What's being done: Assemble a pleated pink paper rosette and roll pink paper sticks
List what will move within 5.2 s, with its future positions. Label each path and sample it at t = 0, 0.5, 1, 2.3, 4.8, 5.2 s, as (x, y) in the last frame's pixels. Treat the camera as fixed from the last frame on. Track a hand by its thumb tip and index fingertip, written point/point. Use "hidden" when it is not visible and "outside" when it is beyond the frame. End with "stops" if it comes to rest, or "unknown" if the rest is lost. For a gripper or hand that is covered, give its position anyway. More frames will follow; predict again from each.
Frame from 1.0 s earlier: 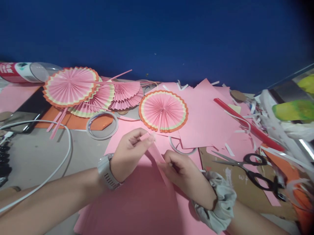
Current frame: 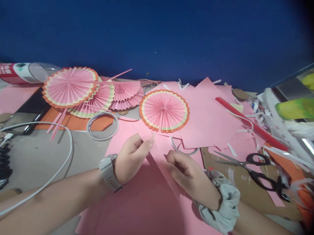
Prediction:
long pink paper strip: (160, 162) (155, 151) (155, 152) (146, 137) (150, 159) (153, 156)
left hand: (155, 137)/(148, 151) (161, 143)/(156, 152) (167, 152)/(163, 161) (165, 146)/(150, 175) (175, 190)/(170, 185) (144, 131)/(139, 142)
right hand: (164, 161)/(177, 172) (164, 161)/(175, 171) (164, 160)/(175, 173) (161, 160)/(175, 175) (167, 174)/(179, 187) (172, 168)/(190, 181)

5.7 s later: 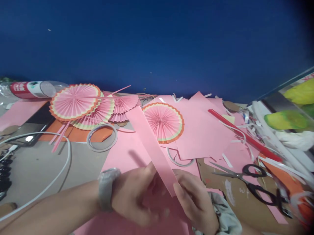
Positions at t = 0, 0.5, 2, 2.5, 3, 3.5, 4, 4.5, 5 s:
long pink paper strip: (153, 148) (118, 131) (165, 181) (163, 184) (161, 179) (162, 171) (165, 169) (164, 174) (164, 173)
left hand: (164, 209)/(169, 186) (139, 135)/(136, 147) (166, 178)/(155, 192) (165, 181)/(161, 195) (170, 195)/(158, 198) (167, 177)/(166, 188) (169, 179)/(173, 183) (168, 181)/(163, 191) (167, 176)/(164, 191)
right hand: (176, 183)/(187, 203) (164, 188)/(179, 204) (168, 174)/(172, 189) (163, 174)/(166, 187) (166, 176)/(162, 184) (171, 161)/(162, 159) (166, 167)/(161, 180) (167, 166)/(164, 173) (167, 164)/(164, 172)

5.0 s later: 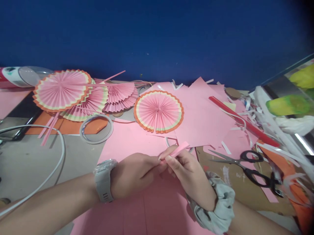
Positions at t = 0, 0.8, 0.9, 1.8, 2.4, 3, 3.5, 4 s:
long pink paper strip: (163, 162) (164, 161) (161, 161) (162, 154) (163, 152) (163, 153) (163, 154) (161, 157)
left hand: (166, 164)/(162, 179) (167, 166)/(160, 182) (167, 166)/(160, 179) (164, 156)/(160, 173) (162, 155)/(159, 171) (164, 156)/(158, 174) (164, 157)/(156, 178) (166, 159)/(163, 175)

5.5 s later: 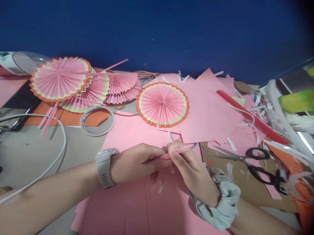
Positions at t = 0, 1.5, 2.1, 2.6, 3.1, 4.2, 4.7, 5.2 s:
long pink paper strip: (166, 156) (171, 158) (171, 157) (170, 155) (174, 155) (183, 152) (179, 153) (183, 154)
right hand: (171, 148)/(171, 165) (165, 154)/(173, 172) (176, 147)/(180, 167) (167, 149)/(169, 168) (174, 146)/(179, 167) (172, 148)/(172, 168) (168, 150)/(173, 166) (169, 151)/(174, 168)

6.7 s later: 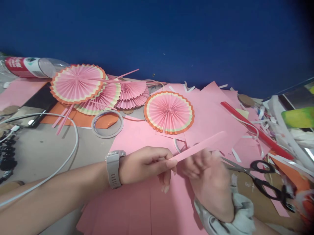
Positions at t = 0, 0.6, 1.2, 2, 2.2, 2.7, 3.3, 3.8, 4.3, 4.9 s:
long pink paper strip: (184, 155) (202, 160) (216, 177) (202, 163) (212, 164) (217, 172) (212, 159) (216, 172) (216, 162) (210, 162)
left hand: (175, 163)/(173, 176) (176, 163)/(170, 170) (177, 164)/(172, 171) (176, 170)/(171, 176) (174, 168)/(169, 176) (176, 167)/(169, 174) (172, 150)/(167, 158) (176, 162)/(169, 168) (170, 148)/(180, 153) (178, 169)/(169, 171)
right hand: (210, 148)/(202, 166) (181, 156)/(185, 175) (178, 161)/(176, 176) (174, 159)/(178, 176) (179, 157)/(180, 175) (180, 158)/(180, 174) (192, 153)/(186, 166) (179, 158)/(180, 175) (183, 150)/(185, 171) (176, 159)/(174, 177)

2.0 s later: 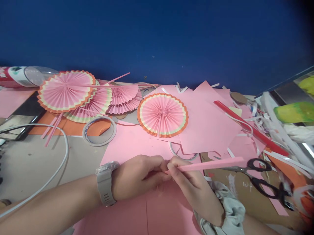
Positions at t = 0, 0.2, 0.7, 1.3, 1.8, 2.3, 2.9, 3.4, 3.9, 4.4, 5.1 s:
long pink paper strip: (197, 166) (207, 167) (212, 175) (206, 162) (211, 176) (211, 165) (205, 165) (189, 158) (189, 158) (213, 156) (216, 176)
left hand: (170, 175)/(166, 181) (169, 172)/(164, 181) (170, 172)/(164, 179) (165, 155)/(161, 163) (171, 167)/(164, 173) (164, 153)/(175, 157) (172, 174)/(164, 177) (171, 172)/(157, 178) (171, 172)/(158, 178) (171, 165)/(160, 173) (174, 176)/(159, 186)
right hand: (169, 164)/(174, 181) (174, 161)/(176, 179) (175, 162)/(176, 179) (186, 157)/(181, 170) (173, 162)/(175, 180) (177, 154)/(180, 175) (171, 164)/(169, 182) (198, 143)/(203, 165) (227, 127)/(235, 144) (186, 151)/(190, 173) (173, 178)/(169, 185)

